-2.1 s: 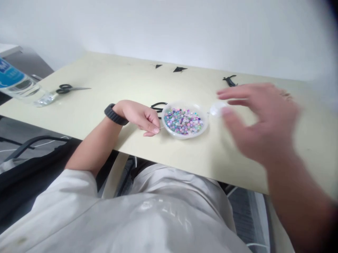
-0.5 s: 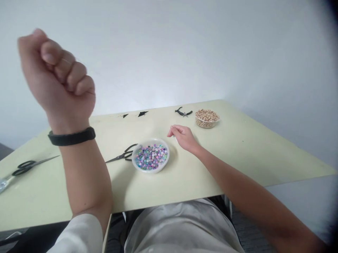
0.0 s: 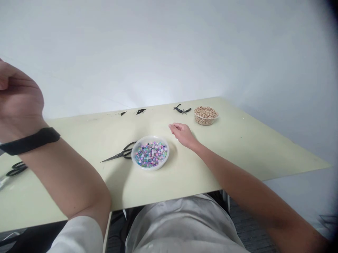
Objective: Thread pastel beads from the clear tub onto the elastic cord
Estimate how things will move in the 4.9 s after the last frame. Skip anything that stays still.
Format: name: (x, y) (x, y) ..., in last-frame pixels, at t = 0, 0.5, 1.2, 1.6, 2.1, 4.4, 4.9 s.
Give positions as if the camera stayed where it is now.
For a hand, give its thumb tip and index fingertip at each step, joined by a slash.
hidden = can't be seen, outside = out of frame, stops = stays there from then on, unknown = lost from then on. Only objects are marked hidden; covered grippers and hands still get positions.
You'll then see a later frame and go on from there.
white spool of elastic cord: (177, 136) (177, 136) (177, 136) (177, 136) (177, 137) (183, 118) (190, 114)
elastic cord strung with pastel beads: hidden hidden (183, 157) (182, 160) (178, 157) hidden (182, 131)
right hand: (169, 124)/(175, 134) (171, 124)/(179, 132) (172, 127)/(172, 133) (176, 135)/(171, 136) (180, 140)/(172, 130) (186, 112)/(183, 115) (194, 109)/(190, 113)

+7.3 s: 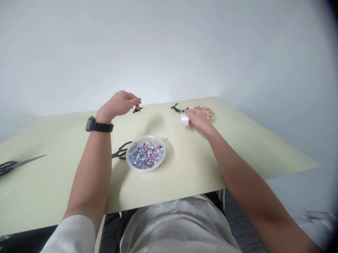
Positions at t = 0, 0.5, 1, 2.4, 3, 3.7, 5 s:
white spool of elastic cord: (185, 119) (179, 122) (179, 121) (182, 103) (187, 100) (185, 103) (181, 136)
elastic cord strung with pastel beads: hidden (165, 137) (165, 137) hidden (157, 128) (159, 130) (149, 129)
right hand: (185, 111)/(188, 118) (177, 111)/(176, 117) (179, 107)/(172, 117) (181, 108)/(185, 98) (192, 99)/(191, 101) (194, 97)/(185, 107) (181, 127)/(176, 138)

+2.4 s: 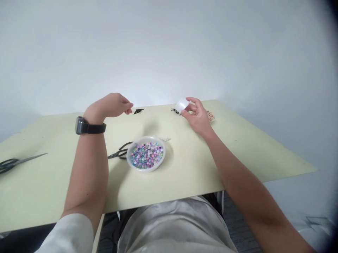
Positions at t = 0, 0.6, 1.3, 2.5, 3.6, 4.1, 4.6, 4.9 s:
white spool of elastic cord: (182, 105) (188, 103) (185, 105) (181, 138) (177, 123) (189, 106) (187, 106) (184, 106)
elastic cord strung with pastel beads: hidden (157, 129) (160, 131) (150, 130) hidden hidden hidden (177, 123)
right hand: (182, 111)/(186, 101) (192, 102)/(191, 104) (194, 100)/(185, 109) (181, 129)/(176, 139) (176, 125)/(177, 120) (185, 112)/(192, 98) (184, 115)/(188, 98) (183, 116)/(186, 98)

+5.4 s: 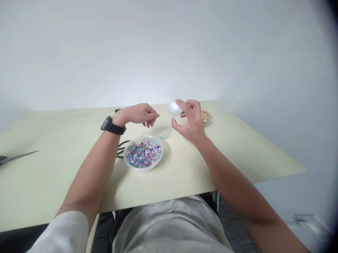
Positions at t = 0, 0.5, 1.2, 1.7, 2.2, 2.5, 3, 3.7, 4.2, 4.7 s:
white spool of elastic cord: (176, 108) (178, 108) (183, 110) (192, 104) (182, 121) (182, 125) (182, 125) (182, 125) (182, 125) hidden
elastic cord strung with pastel beads: (163, 134) (162, 136) (163, 135) (168, 136) (153, 130) (151, 127) (152, 130) (162, 135) (167, 141) (167, 142)
left hand: (160, 119)/(153, 126) (160, 121)/(149, 127) (157, 118)/(149, 123) (151, 126)/(145, 129) (139, 128)/(141, 129) (140, 129)/(142, 131) (149, 127)/(141, 129) (161, 132)/(157, 135) (154, 126)/(150, 130) (165, 131)/(160, 134)
right hand: (176, 120)/(176, 102) (176, 119)/(176, 101) (177, 118)/(181, 100) (182, 114)/(192, 95) (177, 125)/(179, 114) (176, 127)/(178, 120) (176, 121)/(174, 116) (161, 126)/(159, 128) (161, 131)/(163, 134) (165, 119)/(161, 129)

